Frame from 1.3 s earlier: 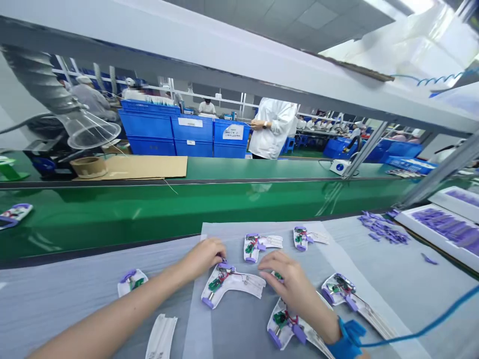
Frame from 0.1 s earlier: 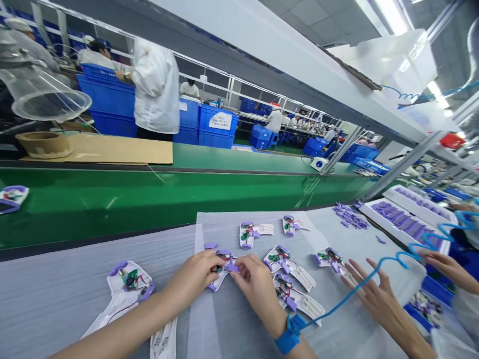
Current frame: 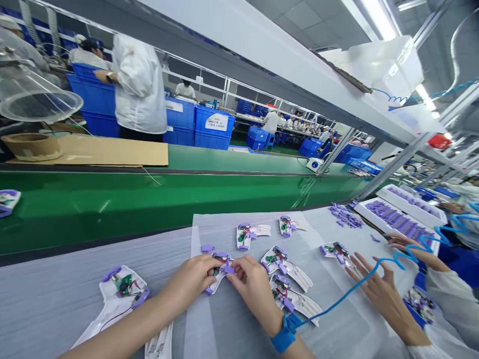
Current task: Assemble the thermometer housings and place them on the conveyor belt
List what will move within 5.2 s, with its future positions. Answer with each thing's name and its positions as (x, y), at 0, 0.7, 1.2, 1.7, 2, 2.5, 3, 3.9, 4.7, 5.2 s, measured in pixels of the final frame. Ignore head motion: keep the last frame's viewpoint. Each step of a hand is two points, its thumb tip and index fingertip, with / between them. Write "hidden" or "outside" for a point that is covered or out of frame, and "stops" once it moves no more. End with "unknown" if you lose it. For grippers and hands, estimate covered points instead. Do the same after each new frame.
white thermometer housing with purple trim: (220, 271) (226, 267) (225, 264) (238, 257) (242, 258) (294, 257) (281, 262) (298, 267) stops
white thermometer housing with purple trim: (289, 297) (289, 297) (289, 297) (287, 289) (295, 275) (321, 250) (326, 259) stops
white thermometer housing with purple trim: (282, 265) (282, 265) (282, 265) (282, 265) (301, 251) (335, 238) (340, 255) stops
white thermometer housing with purple trim: hidden hidden hidden hidden hidden (139, 196) (139, 196) (146, 208) (108, 321) (108, 321)
white thermometer housing with purple trim: (159, 344) (159, 344) (159, 344) (159, 344) (159, 344) (159, 344) (159, 344) (159, 344) outside (201, 321)
small purple trigger button: (207, 249) (207, 249) (207, 249) (207, 249) (207, 249) (207, 249) (212, 247) (219, 243) (224, 238) (224, 238)
left hand: (213, 277)/(226, 267) (220, 270)/(221, 276) (223, 264)/(222, 273) (241, 264)/(249, 256) (246, 265)/(254, 258) (297, 262)/(303, 251) (257, 228)/(255, 216) (146, 214)/(142, 212) outside/(222, 356) (204, 318)/(193, 288)
right hand: (231, 276)/(230, 270) (228, 279)/(227, 277) (236, 287)/(235, 267) (296, 313)/(295, 279) (303, 286)/(301, 270) (329, 260)/(328, 249) (292, 269)/(286, 255) (224, 247)/(216, 236) outside (225, 318)/(218, 304)

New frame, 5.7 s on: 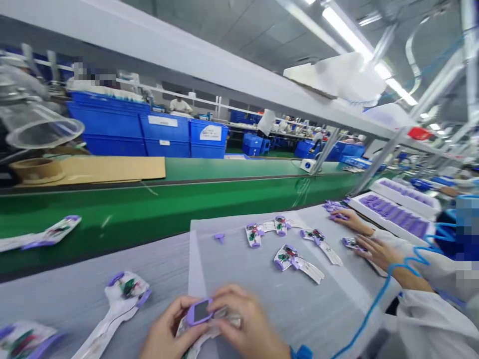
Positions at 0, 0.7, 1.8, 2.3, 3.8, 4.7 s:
white thermometer housing with purple trim: (204, 321) (200, 345) (207, 339) (203, 323) (207, 303) (204, 304)
left hand: (206, 326)/(204, 316) (206, 336)/(206, 328) (210, 339)/(213, 332) (205, 324)/(205, 307) (217, 311)/(204, 285) (213, 312)/(211, 286)
right hand: (210, 328)/(202, 316) (210, 336)/(200, 328) (212, 318)/(212, 326) (229, 317)/(223, 320) (213, 311)/(223, 283) (207, 326)/(210, 286)

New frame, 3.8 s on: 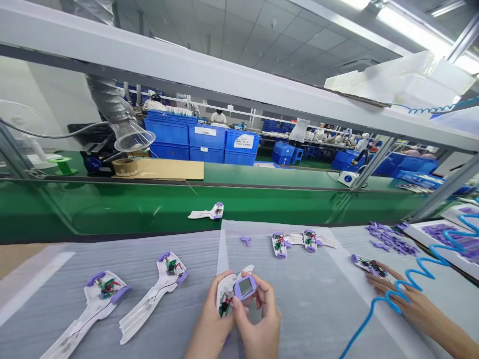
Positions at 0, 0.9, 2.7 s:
white thermometer housing with purple trim: (234, 291) (233, 289) (327, 283)
white thermometer housing with purple trim: (210, 212) (210, 212) (219, 278)
left hand: (243, 301)/(232, 275) (240, 299)/(239, 276) (222, 289)/(226, 269)
right hand: (239, 299)/(249, 277) (235, 308)/(239, 275) (242, 238)/(245, 239)

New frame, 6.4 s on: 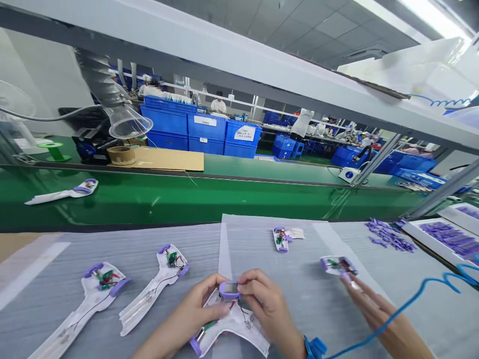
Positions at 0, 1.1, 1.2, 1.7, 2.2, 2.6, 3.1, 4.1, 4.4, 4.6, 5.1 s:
white thermometer housing with purple trim: (228, 315) (234, 318) (234, 319) (227, 312) (231, 316) (231, 318) (222, 307) (235, 291) (236, 294) (238, 282) (242, 287)
left hand: (229, 310)/(232, 297) (235, 316)/(244, 303) (236, 317)/(245, 304) (231, 310)/(236, 301) (232, 316)/(241, 302) (231, 319)/(242, 307) (226, 300)/(230, 287) (233, 290)/(229, 266) (239, 284)/(241, 266) (240, 286)/(239, 262) (245, 294)/(247, 265)
right hand: (247, 293)/(238, 301) (248, 308)/(243, 301) (247, 301)/(243, 300) (247, 299)/(243, 310) (243, 293)/(242, 302) (243, 295)/(242, 305) (246, 309)/(241, 323) (235, 289)/(245, 268) (239, 297)/(245, 267) (240, 297)/(246, 270) (241, 303)/(247, 269)

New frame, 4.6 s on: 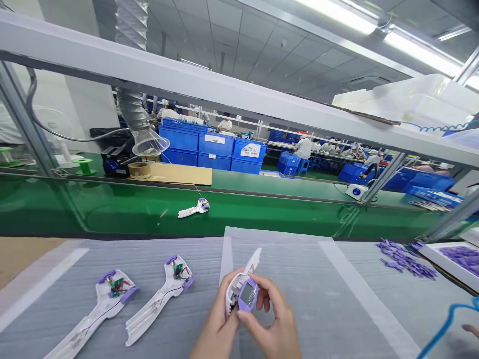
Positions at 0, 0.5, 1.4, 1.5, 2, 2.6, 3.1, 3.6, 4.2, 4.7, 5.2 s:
white thermometer housing with purple trim: (242, 289) (246, 294) (253, 318) (262, 314) (334, 270) (345, 281) stops
white thermometer housing with purple trim: (196, 208) (196, 208) (196, 208) (196, 208) (234, 208) (260, 299) (254, 308) (245, 311) (249, 310) (240, 302) (240, 292)
left hand: (244, 296)/(244, 273) (249, 306)/(251, 276) (263, 339)/(254, 333) (276, 338)/(257, 331) (239, 206)/(235, 205) (255, 292)/(253, 271) (258, 315)/(257, 301) (251, 327)/(254, 310) (253, 328)/(257, 309) (246, 311)/(248, 300) (240, 301)/(242, 283)
right hand: (244, 308)/(250, 281) (245, 312)/(251, 279) (264, 340)/(252, 305) (268, 325)/(255, 306) (338, 262)/(340, 262) (256, 282)/(254, 282) (263, 315)/(258, 304) (258, 324)/(249, 309) (261, 309)/(260, 306) (259, 307)/(254, 316) (239, 300)/(251, 279)

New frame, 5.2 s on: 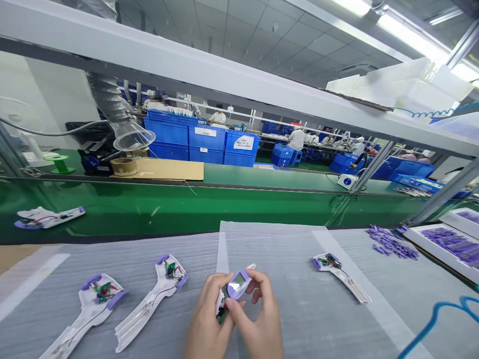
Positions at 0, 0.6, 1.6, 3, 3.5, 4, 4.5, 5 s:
white thermometer housing with purple trim: (233, 291) (234, 288) (228, 310) hidden (312, 271) stops
white thermometer housing with purple trim: (49, 216) (49, 216) (49, 216) hidden (239, 346) (231, 311) (229, 308) (232, 314)
left hand: (234, 299)/(236, 281) (240, 297)/(237, 278) (235, 318)/(240, 301) unknown
right hand: (233, 297)/(245, 275) (236, 303)/(240, 283) (236, 333)/(242, 285) unknown

